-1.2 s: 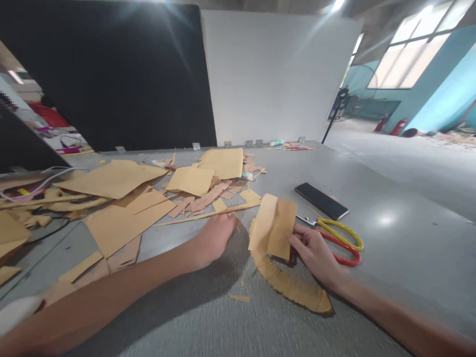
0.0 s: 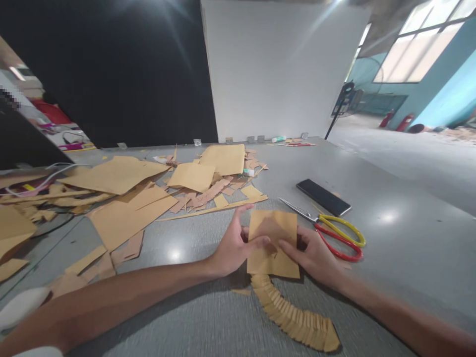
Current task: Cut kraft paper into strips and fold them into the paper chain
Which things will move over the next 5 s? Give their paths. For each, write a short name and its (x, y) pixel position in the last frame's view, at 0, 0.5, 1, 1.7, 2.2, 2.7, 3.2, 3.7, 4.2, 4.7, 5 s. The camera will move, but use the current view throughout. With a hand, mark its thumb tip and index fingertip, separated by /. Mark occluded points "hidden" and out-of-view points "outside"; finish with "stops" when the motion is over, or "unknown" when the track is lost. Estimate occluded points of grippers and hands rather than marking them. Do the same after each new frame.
square kraft paper sheet: (273, 245) (271, 270) (272, 268) (271, 270) (274, 272) (274, 272) (275, 274) (274, 274) (271, 248) (270, 245) (271, 243)
small brown paper piece: (269, 236) (272, 234) (268, 239) (268, 252) (271, 246) (270, 246) (270, 247) (269, 246) (259, 227) stops
left hand: (272, 237)/(258, 212) (268, 236)/(263, 255) (272, 241)/(259, 260) (271, 237)/(269, 253) (272, 241)/(271, 256) (270, 240)/(270, 259) (271, 241)/(268, 258) (270, 237)/(261, 257) (258, 222)/(247, 240) (256, 221)/(242, 237) (257, 221)/(241, 237)
right hand: (278, 243)/(274, 236) (281, 237)/(279, 248) (279, 240)/(285, 252) (276, 246)/(277, 248) (277, 239)/(283, 251) (276, 239)/(287, 253) (275, 240)/(285, 254) (277, 238)/(284, 253) (288, 224)/(287, 244) (281, 231)/(283, 246) (283, 228)/(285, 243)

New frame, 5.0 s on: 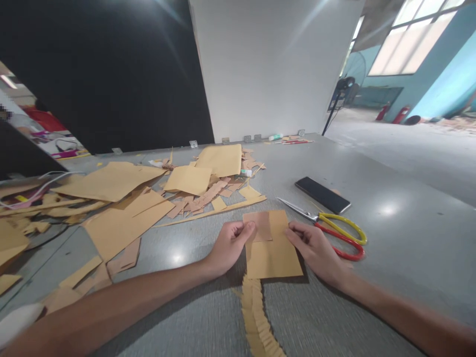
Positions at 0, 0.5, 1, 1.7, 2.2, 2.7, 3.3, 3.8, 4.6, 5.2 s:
square kraft paper sheet: (271, 246) (276, 271) (277, 267) (269, 269) (273, 251) (273, 239) (268, 241) (267, 248) (270, 252) (271, 242)
small brown paper piece: (258, 226) (269, 241) (269, 239) (270, 240) (281, 221) hidden hidden (260, 239) (261, 236) (267, 232)
left hand: (256, 224)/(240, 241) (268, 238)/(262, 256) (274, 252)/(277, 246) (265, 231)/(260, 252) (271, 241)/(273, 236) (263, 229)/(261, 230) (267, 233)/(269, 238) (259, 226)/(263, 241) (257, 223)/(259, 244) (261, 228)/(269, 237)
right hand: (283, 230)/(286, 245) (278, 241)/(278, 228) (280, 236)/(281, 240) (276, 244)/(280, 247) (284, 230)/(284, 231) (302, 222)/(293, 221) (279, 253)/(261, 233) (278, 257)/(262, 232) (288, 257)/(271, 248) (285, 254)/(268, 246)

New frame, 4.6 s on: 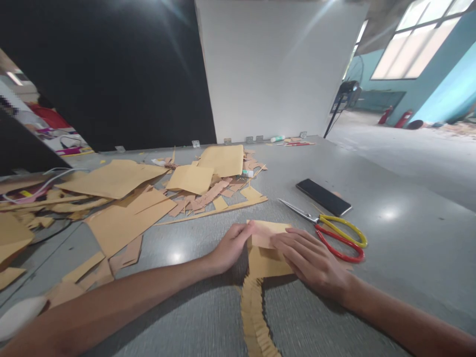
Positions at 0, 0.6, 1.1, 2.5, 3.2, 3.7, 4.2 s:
square kraft paper sheet: (271, 252) (272, 242) (267, 245) (265, 227) (267, 233) (266, 245) (268, 241)
small brown paper piece: (262, 236) (267, 232) (259, 227) (252, 219) (256, 224) (258, 228) (252, 232)
left hand: (258, 222)/(259, 243) (262, 228)/(270, 236) (259, 223)/(259, 243) (250, 216)/(258, 216) (255, 219)/(263, 222) (261, 225)/(269, 228) (259, 224)/(260, 234)
right hand: (288, 257)/(272, 248) (285, 254)/(268, 245) (282, 259)/(262, 241) (293, 239)/(277, 223) (290, 236)/(278, 222) (279, 259)/(259, 238) (285, 241)/(276, 234)

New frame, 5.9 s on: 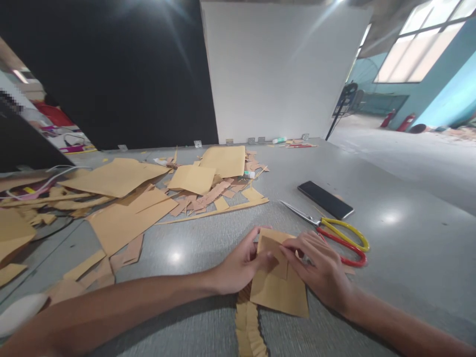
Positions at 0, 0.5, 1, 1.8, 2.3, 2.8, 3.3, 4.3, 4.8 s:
square kraft paper sheet: (280, 275) (279, 276) (275, 282) (274, 285) (277, 273) stops
small brown paper piece: (274, 258) (277, 254) (275, 254) (274, 251) (274, 240) (276, 238) (274, 239) (274, 239) (272, 243)
left hand: (276, 251)/(278, 237) (275, 247)/(285, 249) (273, 243)/(283, 251) (275, 245)/(280, 260) (274, 244)/(279, 258) (275, 246)/(276, 262) stops
right hand: (286, 249)/(285, 253) (286, 243)/(285, 234) (286, 241)/(284, 249) (282, 244)/(282, 253) (282, 247)/(282, 244) (286, 237)/(290, 251) (282, 237)/(285, 248) (285, 236)/(283, 248) (288, 249)/(283, 247)

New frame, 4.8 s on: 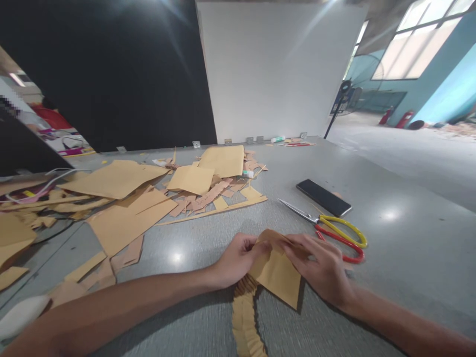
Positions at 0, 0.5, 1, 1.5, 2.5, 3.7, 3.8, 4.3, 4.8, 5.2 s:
square kraft paper sheet: (277, 268) (273, 268) (270, 262) (280, 265) (285, 238) (284, 267) (285, 267) (284, 263) (285, 265) (284, 270)
left hand: (272, 242)/(275, 260) (273, 247)/(268, 261) (262, 235)/(259, 251) (269, 240)/(274, 259) (270, 239)/(274, 240) (278, 251)/(275, 268) stops
right hand: (286, 247)/(282, 245) (286, 269)/(275, 258) (285, 273)/(272, 260) (292, 243)/(279, 241) (287, 225)/(289, 229) (283, 235)/(286, 257) (284, 234)/(286, 256) (284, 232)/(284, 254) (284, 233)/(286, 255) (282, 236)/(285, 259)

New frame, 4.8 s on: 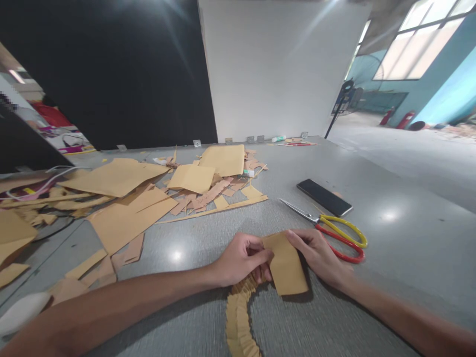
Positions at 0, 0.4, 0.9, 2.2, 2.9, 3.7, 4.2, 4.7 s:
square kraft paper sheet: (286, 264) (285, 269) (278, 261) (261, 227) (269, 225) (270, 229) (268, 231) (273, 232)
left hand: (278, 250)/(279, 265) (278, 250)/(277, 268) (271, 239)/(270, 259) (254, 217)/(252, 233) (257, 219)/(255, 208) (261, 227)/(256, 218) (260, 226)/(255, 222) (263, 232)/(256, 216)
right hand: (285, 232)/(286, 254) (283, 235)/(286, 258) (277, 241)/(281, 257) (280, 244)/(273, 231) (290, 232)/(285, 235) (280, 237)/(278, 224) (279, 236)/(275, 230) (289, 222)/(286, 229)

